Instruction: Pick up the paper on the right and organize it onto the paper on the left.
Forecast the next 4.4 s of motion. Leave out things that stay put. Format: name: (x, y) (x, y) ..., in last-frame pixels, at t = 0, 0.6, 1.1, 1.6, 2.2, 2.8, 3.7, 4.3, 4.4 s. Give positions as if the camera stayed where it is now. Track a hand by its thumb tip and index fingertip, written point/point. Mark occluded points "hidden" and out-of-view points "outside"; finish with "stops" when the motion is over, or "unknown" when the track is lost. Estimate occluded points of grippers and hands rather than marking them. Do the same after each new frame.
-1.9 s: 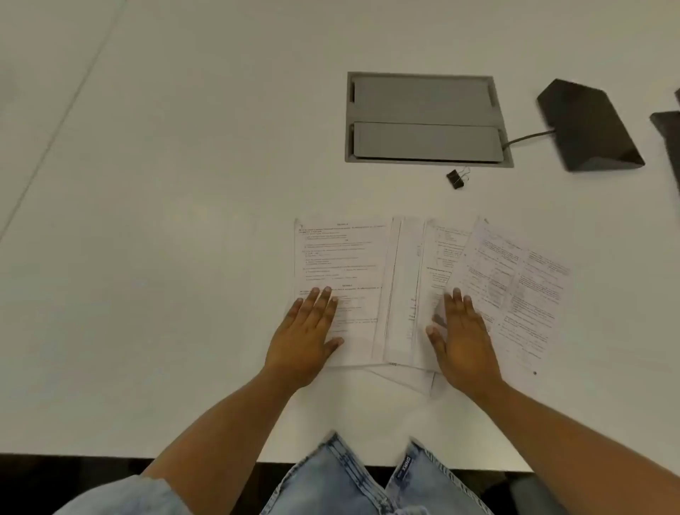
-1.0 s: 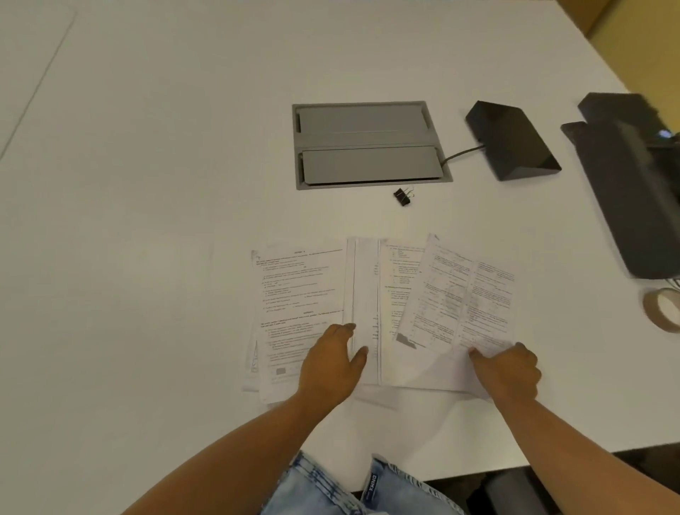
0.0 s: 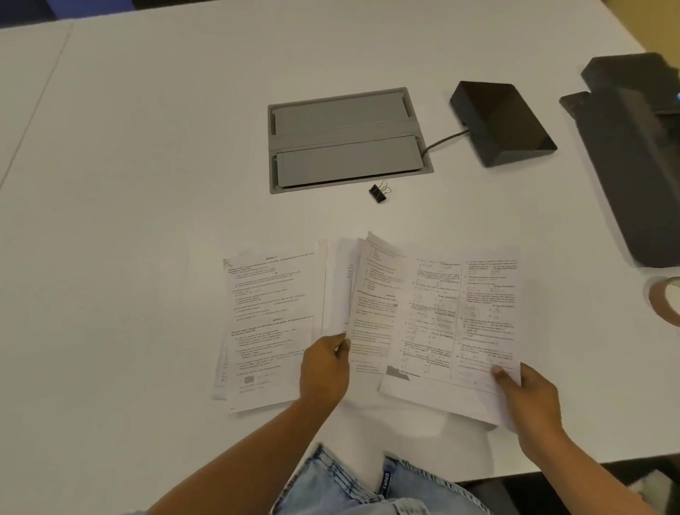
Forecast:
two-column question sheets: (446, 331) (384, 315) (354, 331) (282, 332) (251, 336) (246, 336) (247, 341) (239, 338) (241, 339)
chemistry diagram sheets: hidden hidden hidden (407, 327) (392, 324) (393, 324) (410, 322) (426, 311) (432, 305)
left hand: (344, 339)/(345, 336) (318, 353)/(325, 345) (303, 337)/(315, 328) (235, 350)/(247, 342) (210, 354)/(221, 345) (205, 356)/(215, 346) (206, 358)/(216, 348) (201, 358)/(211, 349) (199, 357)/(209, 348)
right hand: (496, 367)/(494, 357) (434, 345)/(439, 333) (395, 350)/(400, 327) (419, 350)/(465, 344) (418, 346)/(440, 343) (423, 346)/(431, 347) (442, 346)/(450, 342) (455, 342)/(463, 335) (461, 337)/(467, 328)

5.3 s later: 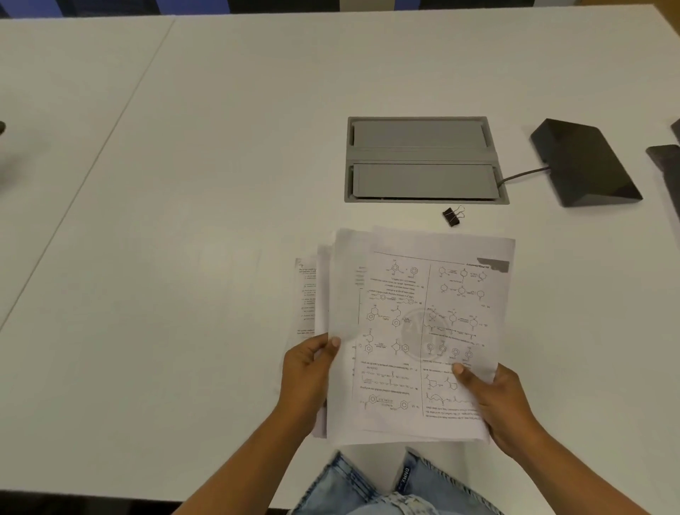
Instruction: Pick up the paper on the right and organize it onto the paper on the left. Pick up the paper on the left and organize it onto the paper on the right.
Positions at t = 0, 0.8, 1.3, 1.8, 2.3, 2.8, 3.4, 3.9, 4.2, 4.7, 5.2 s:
two-column question sheets: (322, 308) (324, 283) hidden hidden hidden hidden hidden hidden hidden hidden hidden
chemistry diagram sheets: (422, 336) (439, 313) (383, 375) (390, 371) (413, 295) (421, 322) (413, 334) (455, 361) (454, 361) (460, 359) (461, 363)
text sheets with Banking System page: (304, 303) (304, 303) (304, 303) (304, 303) (304, 303) (304, 303) (304, 303) (304, 303) (313, 357) (324, 372) (328, 377)
left hand: (338, 340)/(345, 336) (356, 335)/(336, 307) (353, 362)/(347, 348) (353, 354)/(351, 325) (378, 301)/(373, 286) (376, 310)/(373, 296) (378, 335)/(379, 322) (325, 368)/(284, 359) (315, 359)/(308, 368) (330, 355)/(317, 369) (333, 361)/(328, 357)
right hand: (452, 364)/(453, 355) (477, 350)/(473, 327) (417, 398)/(418, 369) (418, 384)/(408, 364) (447, 314)/(444, 290) (435, 335)/(444, 303) (460, 361)/(451, 349) (492, 383)/(487, 374) (490, 382)/(487, 374) (499, 381)/(491, 372) (502, 388)/(493, 372)

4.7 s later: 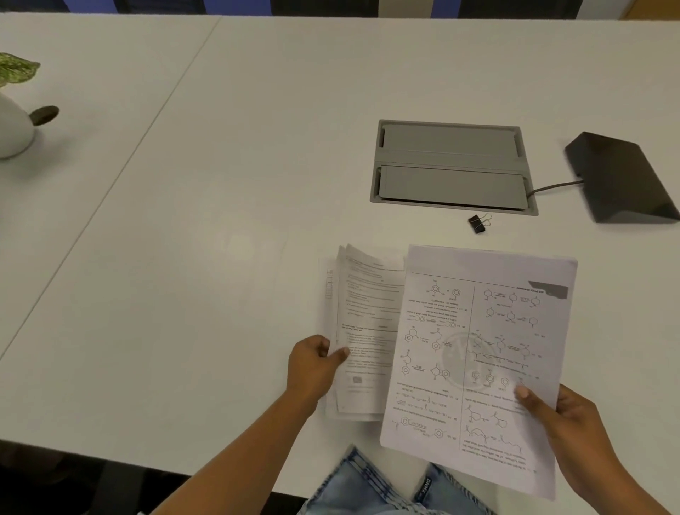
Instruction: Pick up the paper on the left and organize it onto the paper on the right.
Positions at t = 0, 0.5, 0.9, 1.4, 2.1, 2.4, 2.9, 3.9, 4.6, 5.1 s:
chemistry diagram sheets: (478, 363) (479, 366) (483, 368) (480, 363) (462, 349) (507, 289) hidden hidden hidden hidden
text sheets with Banking System page: (368, 334) (367, 344) (364, 339) (337, 322) (309, 277) (426, 309) (440, 332) (431, 306) (393, 296) (358, 302)
sheets with printed table: (500, 301) (500, 301) (500, 301) (500, 301) (500, 301) (500, 301) (500, 301) (500, 301) (500, 301) (474, 321)
left hand: (346, 349)/(333, 360) (348, 355)/(344, 351) (345, 354)/(332, 353) (292, 328)/(294, 332) (265, 297)/(263, 288) (351, 312)/(361, 309) (382, 320)/(378, 301) (373, 289)/(367, 272) (301, 332)/(306, 324) (284, 334)/(286, 322)
right hand: (517, 388)/(510, 379) (522, 393)/(512, 379) (524, 394)/(515, 380) (520, 387)/(513, 377) (496, 368)/(495, 360) (469, 352)/(465, 345) (511, 321)/(472, 325) (481, 325)/(460, 320) (479, 368)/(525, 366) (489, 360)/(492, 379)

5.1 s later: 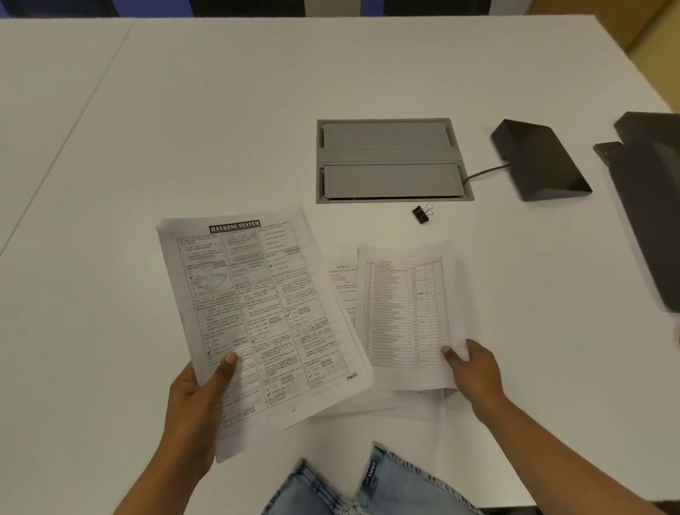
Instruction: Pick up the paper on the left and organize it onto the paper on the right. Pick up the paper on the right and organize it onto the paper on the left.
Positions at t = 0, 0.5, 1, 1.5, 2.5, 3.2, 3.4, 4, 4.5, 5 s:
text sheets with Banking System page: (260, 327) (234, 338) (215, 346) (232, 344) (223, 271) hidden hidden hidden hidden hidden
sheets with printed table: (404, 319) (356, 334) (353, 331) (437, 315) (306, 338) (288, 350) (258, 357) (256, 367) (265, 364) (258, 361)
eye diagram sheets: hidden (423, 313) (423, 313) (423, 313) (423, 313) (423, 313) (423, 313) (407, 330) (407, 332) (401, 332)
left hand: (234, 354)/(236, 341) (204, 365)/(208, 353) (182, 375)/(188, 363) (203, 367)/(207, 355) (264, 336)/(279, 332) (240, 352)/(246, 336) (213, 363)/(219, 344) (212, 374)/(219, 363) (219, 368)/(226, 358) (215, 368)/(220, 355)
right hand: (444, 344)/(449, 362) (390, 366)/(413, 355) (393, 367)/(410, 356) (463, 379)/(461, 358) (386, 382)/(388, 330) (421, 349)/(430, 356) (417, 372)/(447, 371) (439, 364)/(451, 363) (431, 369)/(447, 368) (428, 372)/(455, 360)

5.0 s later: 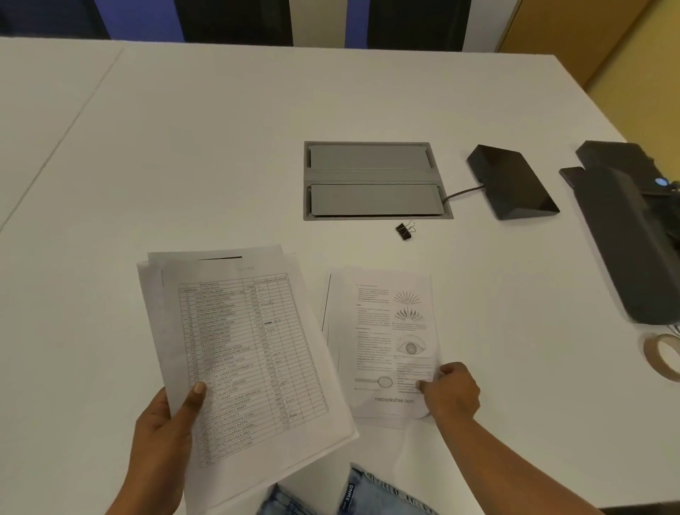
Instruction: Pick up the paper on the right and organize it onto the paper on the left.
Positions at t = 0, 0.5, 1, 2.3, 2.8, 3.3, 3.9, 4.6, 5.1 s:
eye diagram sheets: (387, 345) (394, 348) (431, 309) (327, 295) (325, 320) (323, 270) (344, 292) (362, 293) (345, 323)
left hand: (202, 382)/(207, 369) (207, 377)/(213, 364) (195, 374)/(202, 360) (289, 341)/(291, 304) (317, 305)/(310, 293) (277, 248)/(274, 242) (332, 299)/(327, 271) (335, 314)/(332, 300) (300, 341)/(305, 335)
right hand: (414, 384)/(439, 372) (431, 382)/(434, 391) (468, 374)/(463, 360) (361, 324)/(366, 292) (369, 316)/(369, 286) (393, 281)/(384, 277) (375, 306)/(379, 281) (401, 316)/(394, 306) (409, 327)/(392, 325)

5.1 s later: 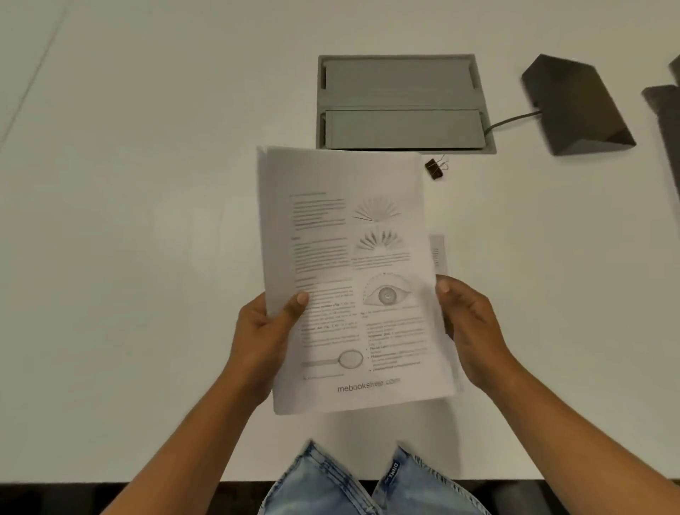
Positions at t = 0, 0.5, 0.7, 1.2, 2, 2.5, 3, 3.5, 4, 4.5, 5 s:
eye diagram sheets: (354, 281) (258, 314) (248, 311) (248, 311) (242, 314) (236, 318) (244, 315) (245, 320) (249, 327) (246, 323) (234, 325)
gray-shaded text sheets: (438, 255) (438, 255) (391, 308) (401, 278) (400, 288) (433, 278) (457, 292) (427, 301) (398, 301) (385, 329) (383, 316)
left hand: (305, 295)/(311, 288) (226, 332)/(229, 323) (219, 333)/(221, 321) (222, 333)/(221, 322) (214, 335)/(212, 324) (205, 333)/(205, 324) (218, 330)/(219, 322) (218, 336)/(219, 328) (219, 342)/(221, 335) (218, 339)/(218, 329) (207, 341)/(207, 331)
right hand: (435, 283)/(415, 279) (405, 346)/(450, 320) (399, 351)/(443, 326) (426, 315)/(453, 298) (432, 321)/(441, 318) (458, 323)/(468, 313) (469, 329)/(482, 328) (438, 346)/(458, 334) (429, 367)/(440, 341) (419, 357)/(433, 343) (421, 348)/(428, 338)

